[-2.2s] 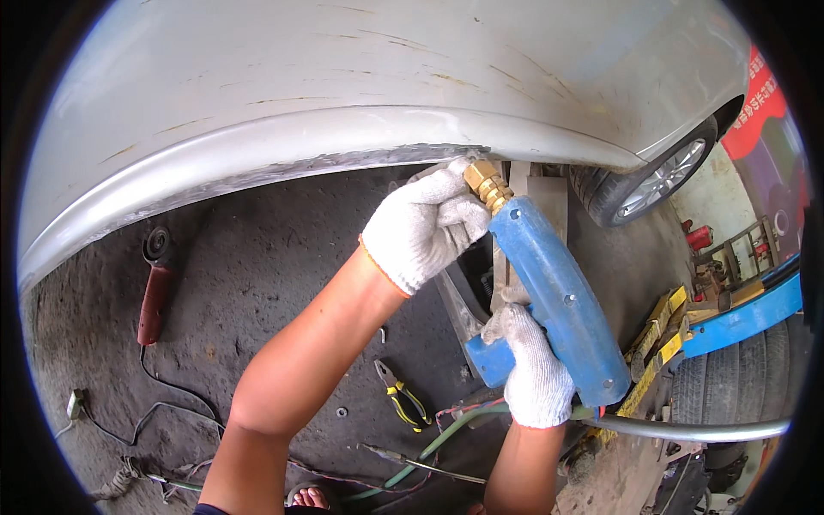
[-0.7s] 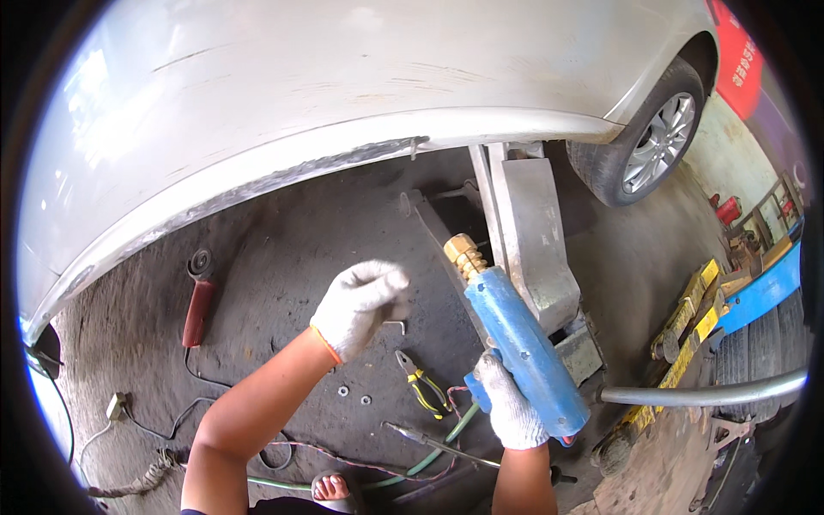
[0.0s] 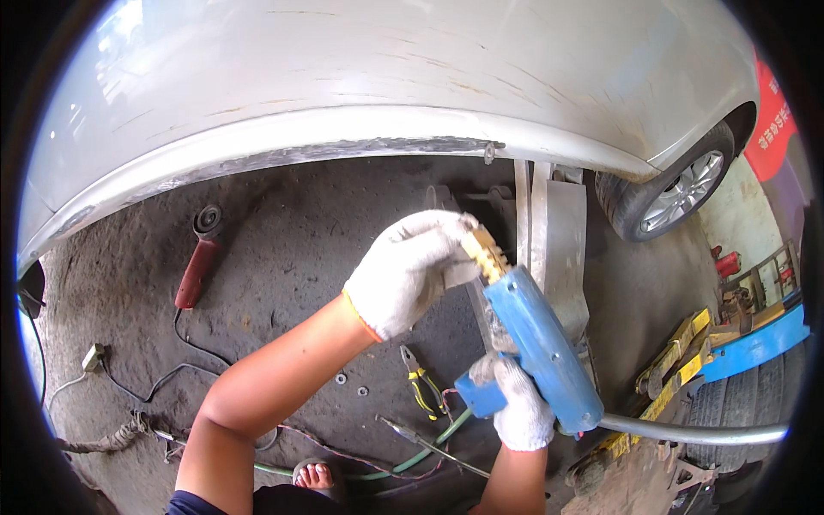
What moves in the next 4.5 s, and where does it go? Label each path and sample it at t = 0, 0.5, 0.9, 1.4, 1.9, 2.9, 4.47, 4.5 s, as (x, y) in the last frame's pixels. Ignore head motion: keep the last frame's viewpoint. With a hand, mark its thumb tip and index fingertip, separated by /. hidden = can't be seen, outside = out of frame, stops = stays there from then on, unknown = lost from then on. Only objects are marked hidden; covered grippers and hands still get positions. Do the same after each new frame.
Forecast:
blue stud welding gun with brass tip: (539, 341) (531, 273) (532, 274) (535, 275) (542, 283) (562, 377) (531, 271) (527, 273)
small metal washer: (469, 224) (467, 148) stops
left hand: (455, 230)/(469, 226) (460, 154)/(481, 160) (455, 158)/(479, 156) (456, 154)/(474, 157) (453, 167)/(477, 168) (348, 334)/(346, 332) (440, 152)/(459, 154) (439, 152)/(459, 154)
right hand: (493, 364)/(495, 347) (480, 280)/(489, 268) (485, 283)/(493, 269) (487, 286)/(493, 273) (491, 295)/(493, 294) (510, 397)/(523, 375) (480, 289)/(486, 275) (479, 288)/(486, 274)

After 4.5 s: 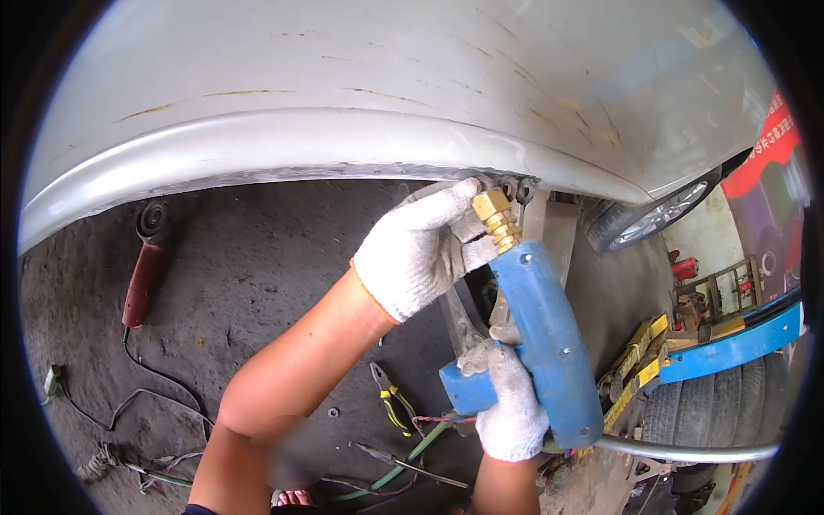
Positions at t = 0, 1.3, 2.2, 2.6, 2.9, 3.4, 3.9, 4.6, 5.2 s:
blue stud welding gun with brass tip: (547, 335) (574, 408) (532, 397) (515, 351) (520, 342) (516, 338) (526, 341) (538, 342) (547, 340)
small metal washer: (313, 403) (313, 403) (393, 310) (468, 209) (468, 192) (475, 181) stops
left hand: (462, 179)/(484, 183) (314, 326)/(313, 325) (389, 307)/(393, 293) (438, 201)/(455, 201) (441, 181)/(463, 199) (450, 182)/(473, 184) (449, 180)/(470, 186) (456, 185)/(476, 189) (457, 185)/(479, 186)
right hand: (494, 349)/(498, 329) (538, 426)/(535, 397) (488, 419)/(483, 398) (463, 368)/(464, 345) (468, 356)/(469, 337) (458, 347)/(464, 329) (468, 352)/(477, 331) (479, 356)/(487, 332) (484, 362)/(497, 334)

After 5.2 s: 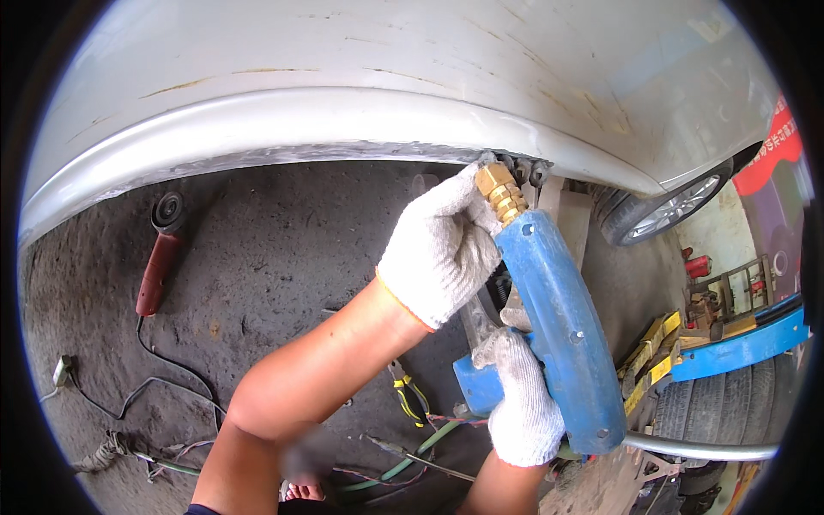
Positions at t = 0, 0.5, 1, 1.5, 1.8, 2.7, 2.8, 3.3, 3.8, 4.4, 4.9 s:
blue stud welding gun with brass tip: (561, 322) (566, 320) (606, 383) (588, 408) (585, 410) (518, 401) (516, 392) (526, 332) (517, 331) (532, 332) (539, 350)
small metal washer: (348, 402) (348, 402) (348, 402) hidden hidden (398, 307) (407, 287) (462, 178) (472, 160) (471, 158) (470, 166)
left hand: (473, 168)/(493, 169) (465, 164)/(491, 168) (366, 293)/(369, 289) (346, 401)/(344, 391) (346, 398)/(343, 389) (379, 298)/(385, 294) (387, 288)/(396, 281) (446, 180)/(466, 184) (448, 159)/(470, 167) (444, 159)/(466, 163) (448, 166)/(472, 168)
right hand: (499, 343)/(512, 316) (499, 343)/(518, 317) (567, 400)/(565, 368) (556, 421)/(558, 397) (550, 423)/(555, 403) (479, 428)/(477, 409) (471, 423)/(470, 401) (470, 347)/(476, 327) (452, 343)/(469, 319) (467, 347)/(484, 327) (477, 360)/(496, 341)

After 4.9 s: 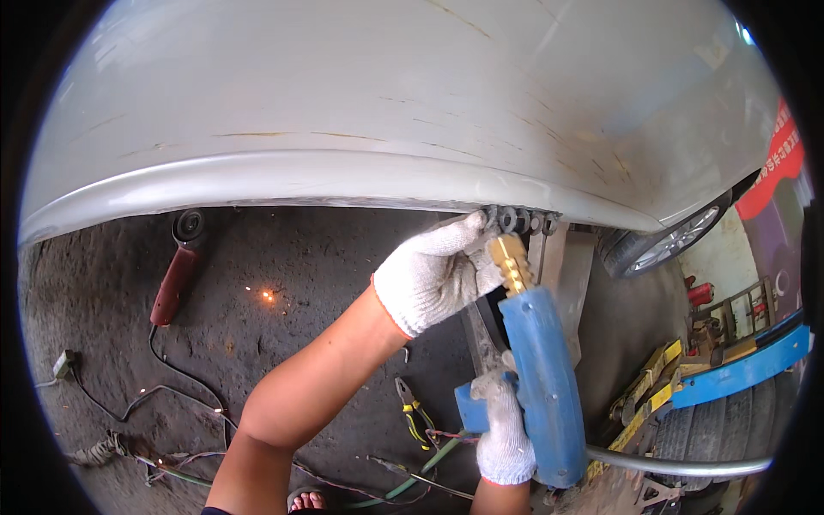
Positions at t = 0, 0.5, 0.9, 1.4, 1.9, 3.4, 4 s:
blue stud welding gun with brass tip: (543, 376) (559, 409) (514, 410) (535, 426) (341, 403) (207, 401) (207, 405)
yellow and black pliers: (413, 412) (413, 412) (413, 412) (413, 412) (413, 412) (443, 358) (474, 316)
small metal washer: (489, 216) (488, 213) (482, 212) (486, 211) (473, 197) (473, 197) (471, 210)
left hand: (471, 216)/(491, 218) (473, 217)/(486, 224) (471, 206)/(489, 236) (472, 198)/(484, 223) (358, 399)/(361, 392) (208, 419)/(200, 429) (273, 438)/(256, 447)
right hand: (489, 385)/(505, 369) (507, 417)/(522, 398) (479, 421)/(494, 403) (499, 437)/(505, 423) (346, 444)/(357, 423) (463, 402)/(430, 363) (494, 369)/(478, 355)

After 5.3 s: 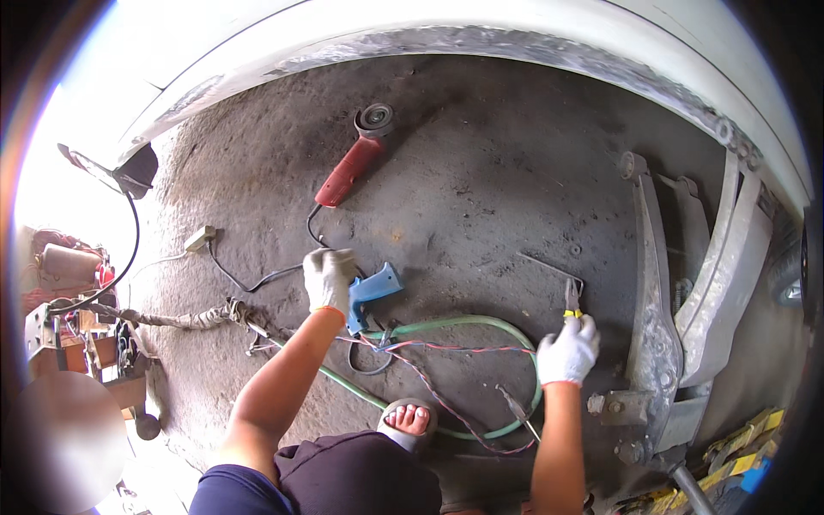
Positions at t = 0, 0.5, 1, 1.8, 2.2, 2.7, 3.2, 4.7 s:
blue stud welding gun with brass tip: (363, 294) (357, 292) (439, 300) (610, 367) (654, 354) (660, 347) (694, 349) (704, 326)
small metal washer: hidden hidden hidden hidden hidden hidden (664, 210) (681, 148)
left hand: (335, 254)/(336, 251) (346, 274)/(350, 272) (431, 295)/(435, 293) (488, 187)/(498, 190) (618, 274)/(605, 242) (692, 214)/(696, 194) (723, 236)/(719, 213) (691, 134)/(706, 145)
right hand: (558, 333)/(571, 322) (361, 402)/(367, 385) (442, 287)/(501, 263) (600, 438)/(575, 371) (650, 408)/(641, 361) (635, 380)/(648, 338) (667, 381)/(668, 342) (653, 327)/(667, 312)

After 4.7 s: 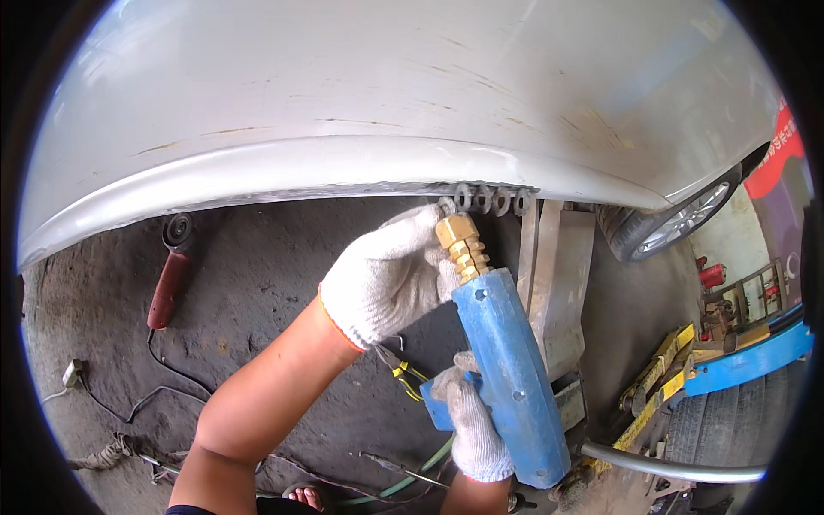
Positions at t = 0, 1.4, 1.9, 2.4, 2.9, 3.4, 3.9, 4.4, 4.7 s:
blue stud welding gun with brass tip: (510, 367) (517, 370) (521, 371) (505, 370) (503, 370) (498, 373) (486, 376) stops
small metal washer: (447, 206) (471, 200) (468, 200) (466, 199) stops
left hand: (430, 211)/(452, 215) (440, 194)/(467, 191) (430, 199)/(453, 192) (431, 194)/(447, 198) (434, 198)/(449, 201) (430, 200)/(445, 194) (434, 193)/(445, 202) stops
right hand: (449, 389)/(462, 369) (447, 382)/(472, 358) (448, 384)/(467, 361) (445, 370)/(453, 351) (436, 372)/(463, 346) (429, 371)/(459, 346) (418, 378)/(447, 356) (415, 371)/(432, 356) (417, 369)/(454, 349)

